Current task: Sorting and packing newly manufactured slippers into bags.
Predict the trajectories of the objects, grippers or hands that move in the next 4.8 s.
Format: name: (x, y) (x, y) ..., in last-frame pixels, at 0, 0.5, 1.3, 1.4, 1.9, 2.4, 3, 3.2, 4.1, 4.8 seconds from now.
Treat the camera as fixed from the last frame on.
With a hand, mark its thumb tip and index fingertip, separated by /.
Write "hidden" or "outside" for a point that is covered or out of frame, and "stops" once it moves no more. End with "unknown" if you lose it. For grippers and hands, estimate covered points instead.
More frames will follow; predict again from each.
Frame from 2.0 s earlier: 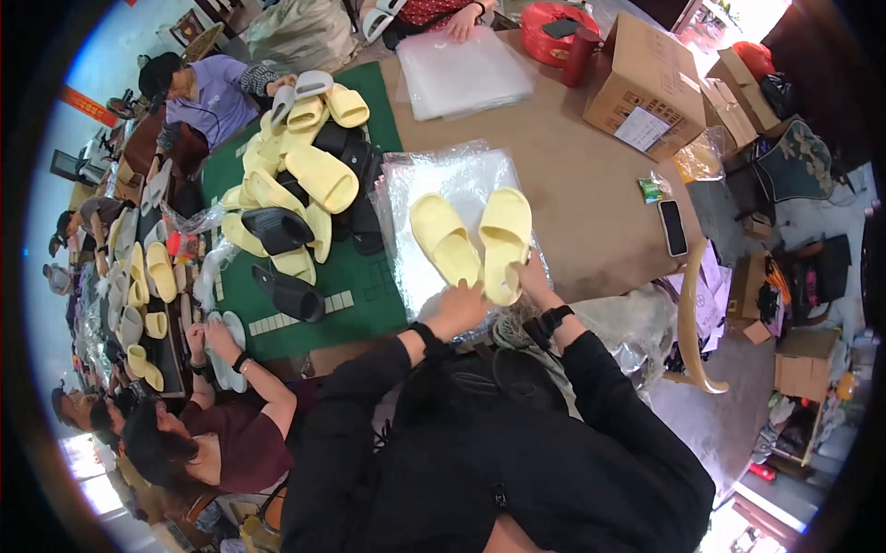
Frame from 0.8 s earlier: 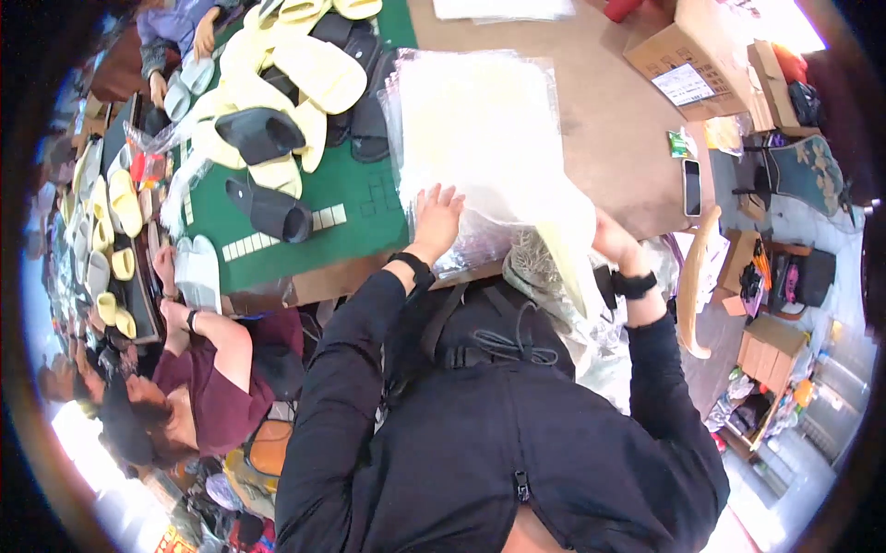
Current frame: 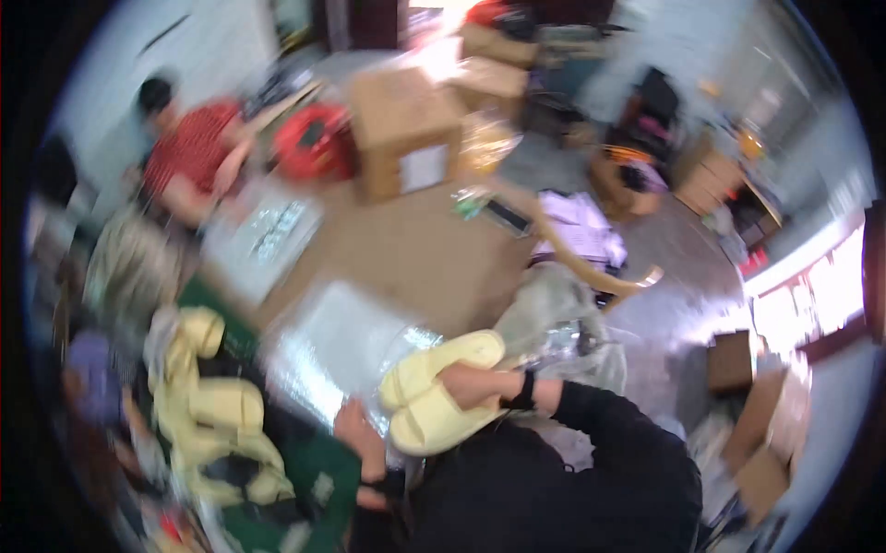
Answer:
yellow slipper: (443, 420) (435, 419) (440, 416) (432, 423) (439, 416) (432, 415) (426, 392) (425, 402) (356, 361) (383, 276)
yellow slipper: (440, 364) (450, 374) (431, 372) (415, 378) (410, 387) (403, 376) (428, 341) (425, 348) (377, 315) (405, 234)
clear plastic bag: (346, 353) (346, 353) (346, 353) (346, 353) (335, 364) (329, 359) (328, 360) (341, 365) (370, 358) (404, 262)
left hand: (363, 410)/(361, 403) (400, 422)/(386, 409) (398, 402)/(381, 399) (391, 402)/(378, 404) (367, 408)/(359, 399) (352, 392)/(346, 373) (363, 382)/(356, 369) (385, 387)/(378, 367) (474, 387)/(473, 366) (364, 452)/(359, 445)
right hand: (442, 404)/(439, 398) (441, 400)/(442, 393) (441, 397)/(435, 392) (437, 400)/(427, 396) (438, 398)/(429, 396) (434, 396)/(422, 393) (441, 372)/(444, 368) (437, 387)/(437, 382) (385, 353)/(382, 342) (413, 266)/(398, 254)

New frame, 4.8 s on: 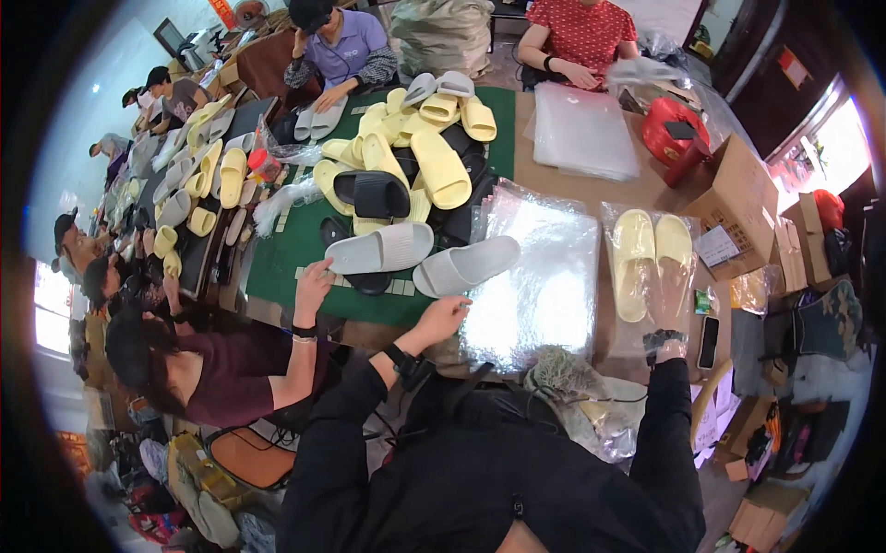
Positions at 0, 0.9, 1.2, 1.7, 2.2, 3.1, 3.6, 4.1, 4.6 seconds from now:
gray slipper: (467, 265) (463, 266) (461, 271) (561, 307) (554, 334) (540, 311) (530, 305) (579, 345) (558, 380)
gray slipper: (378, 249) (375, 249) (370, 250) (535, 280) (563, 280) (562, 271) (560, 268) (599, 306) (561, 330)
left hand: (467, 313)/(470, 306) (402, 254)/(391, 256) (402, 251)/(394, 250) (510, 304)/(513, 305) (509, 336)/(506, 334) (502, 354)/(506, 345) (499, 352)/(510, 340) (504, 349)/(515, 333) (511, 322)/(516, 304)
right hand: (651, 286)/(655, 267) (475, 288)/(484, 268) (463, 279)/(466, 278) (557, 325)/(573, 324) (551, 331)/(559, 335) (567, 300)/(573, 285) (564, 291)/(559, 283) (598, 336)/(598, 326) (570, 365)/(566, 356)

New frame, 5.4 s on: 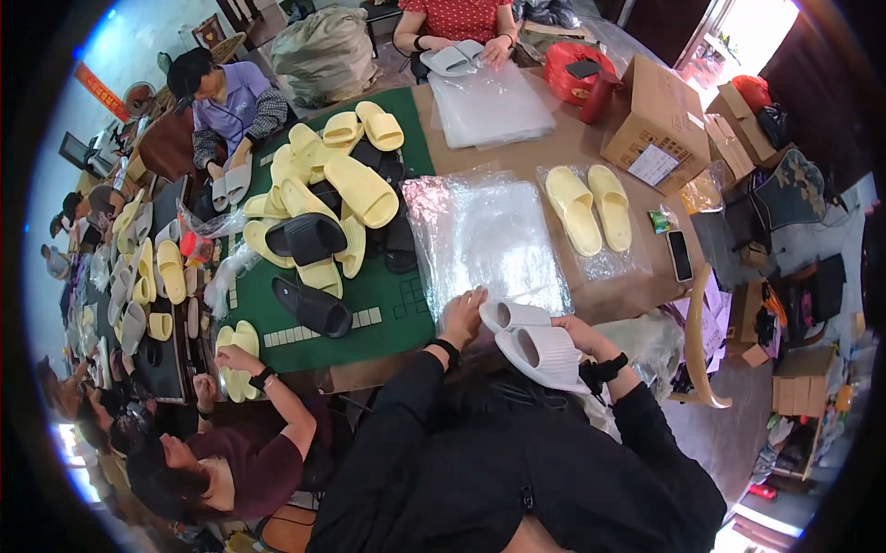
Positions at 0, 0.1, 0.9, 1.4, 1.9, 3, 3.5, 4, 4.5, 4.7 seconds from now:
gray slipper: (543, 357) (542, 358) (527, 333) (527, 301) (510, 265) (487, 261) (494, 253) (465, 262) (458, 237) (456, 236)
gray slipper: (515, 317) (515, 318) (514, 283) (553, 264) (533, 233) (506, 218) (515, 219) (499, 246) (506, 230) (506, 230)
clear plastic bag: (487, 246) (489, 244) (483, 244) (469, 255) (469, 260) (478, 251) (498, 255) (480, 260) (478, 238) (477, 238)
left hand: (476, 317)/(485, 293) (473, 315)/(485, 288) (474, 279)/(478, 270) (504, 291)/(506, 268) (516, 303)/(524, 286) (479, 274)/(475, 261) (494, 288)/(512, 291) (480, 285)/(490, 286) (478, 259)/(487, 256) (470, 255)/(481, 252)
right hand: (545, 338)/(535, 332) (543, 338)/(535, 333) (540, 311)/(537, 302) (547, 288)/(546, 277) (527, 273)/(533, 256) (502, 253)/(506, 247) (508, 243)/(509, 242) (506, 262)/(506, 244) (517, 272)/(520, 244) (521, 281)/(519, 266)

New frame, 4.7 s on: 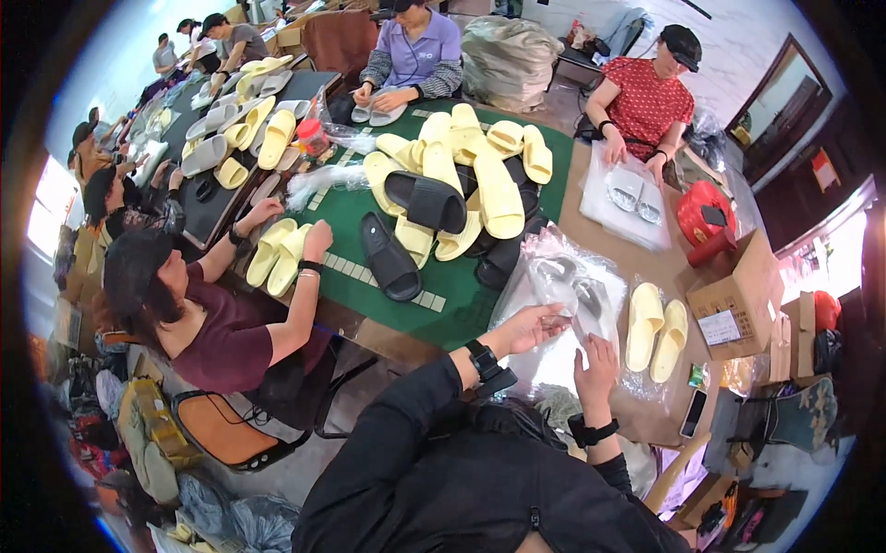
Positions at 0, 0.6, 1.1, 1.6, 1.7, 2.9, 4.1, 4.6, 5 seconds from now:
gray slipper: (552, 285) (550, 281) (537, 296) (670, 283) (694, 275) (638, 277) stops
gray slipper: (592, 306) (586, 309) (570, 324) (677, 323) (708, 316) (665, 302) stops
clear plastic bag: (569, 297) (573, 298) (554, 308) (677, 303) (702, 298) (651, 290) stops
gray-green woven sack: (681, 428) (681, 428) (681, 428) (681, 428) (681, 428) (681, 428) (634, 533) (656, 536) (724, 488)
left hand: (558, 307)/(566, 310) (554, 290)/(568, 306) (547, 337)/(549, 349) (510, 354)/(521, 333) (501, 350)/(512, 325) (537, 411)/(561, 394) (568, 412)/(572, 412) (570, 410)/(565, 422) (573, 410)/(573, 422)
right hand: (580, 353)/(587, 340) (595, 341)/(608, 329) (570, 357)/(582, 333) (712, 332)/(720, 325) (701, 347)/(709, 338) (579, 423)/(604, 423) outside outside (629, 470)/(634, 473)

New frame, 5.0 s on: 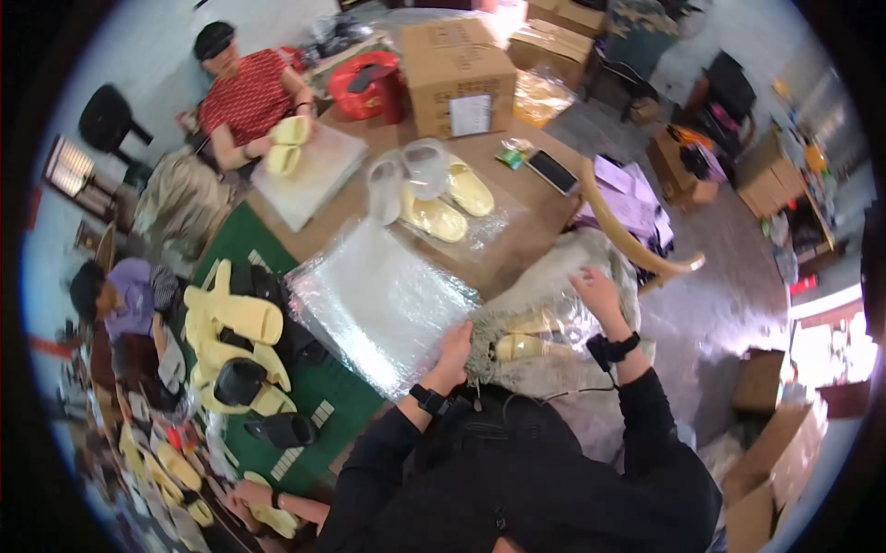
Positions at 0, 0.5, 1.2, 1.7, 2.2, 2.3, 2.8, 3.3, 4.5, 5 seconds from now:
yellow slipper: (433, 216) (433, 216) (445, 224) (448, 228) (514, 228) (534, 252) hidden hidden hidden hidden
yellow slipper: (467, 187) (467, 187) (469, 199) (471, 207) hidden hidden hidden hidden hidden hidden
gray slipper: (385, 189) (385, 189) (407, 196) (414, 207) (481, 212) (495, 239) (538, 270) (563, 380) (554, 298) (577, 288)
gray slipper: (426, 167) (426, 167) (441, 168) (445, 174) (505, 163) (513, 189) (597, 224) (609, 341) (595, 299) (610, 297)
clear plastic bag: (457, 209) (451, 214) (447, 213) (463, 221) (525, 221) (540, 244) (593, 301) (604, 405) (574, 341) (614, 329)
clear plastic bag: (406, 180) (406, 180) (423, 187) (433, 193) (501, 189) (512, 211) (582, 250) (596, 364) (572, 306) (581, 305)
gray-green woven sack: (554, 321) (480, 376) (480, 366) (491, 367) (526, 346) (528, 342) (534, 353) (534, 314) (582, 330) (583, 326)
left hand: (472, 325)/(489, 325) (478, 342)/(481, 343) (477, 330)/(478, 337) (483, 334)/(484, 342) (494, 326)/(489, 339) (492, 324)/(496, 325) (466, 312)/(486, 311) (459, 306)/(486, 304) (507, 333)/(517, 330) (550, 371)/(544, 334)
right hand: (574, 281)/(584, 271) (434, 190)/(432, 200) (459, 229)/(459, 228) (487, 214)/(481, 207) (551, 170)/(544, 165) (558, 182)/(550, 175) (669, 267)/(656, 260) (659, 390)/(657, 380) (582, 343)/(575, 336) (570, 338)/(559, 332)

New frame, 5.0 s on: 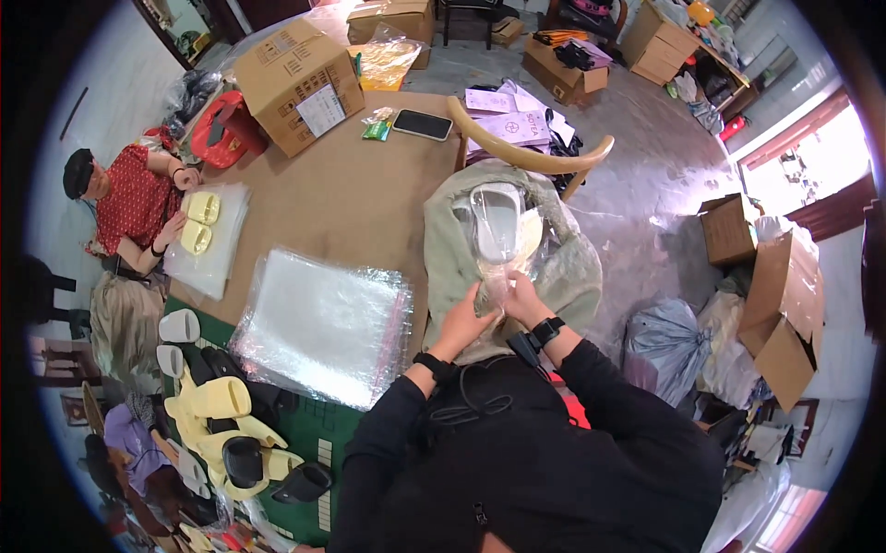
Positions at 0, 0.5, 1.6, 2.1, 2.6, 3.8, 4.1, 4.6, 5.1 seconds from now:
gray slipper: (478, 225) hidden (489, 258) stops
gray slipper: (497, 221) (520, 232) stops
clear plastic bag: (515, 252) (529, 277) (529, 277) hidden hidden hidden hidden hidden hidden
gray-green woven sack: (512, 256) (512, 260) (510, 272) (525, 270) (500, 267) (461, 252) (449, 252) (460, 252) (460, 252)
left hand: (498, 315)/(475, 282) (469, 304)/(464, 291) (389, 309)/(394, 299) (432, 303)/(440, 293) (387, 294)/(395, 283) (414, 318)/(410, 318) (426, 325)/(427, 328) (389, 377)/(370, 368) (381, 375)/(373, 369)
right hand: (506, 273)/(492, 272) (542, 284)/(540, 272) (646, 292)/(648, 289) (672, 260)/(677, 263) (627, 255)/(626, 244) (466, 173)/(463, 168) (443, 328)/(442, 323) (433, 341)/(425, 337) (442, 353)/(450, 338)

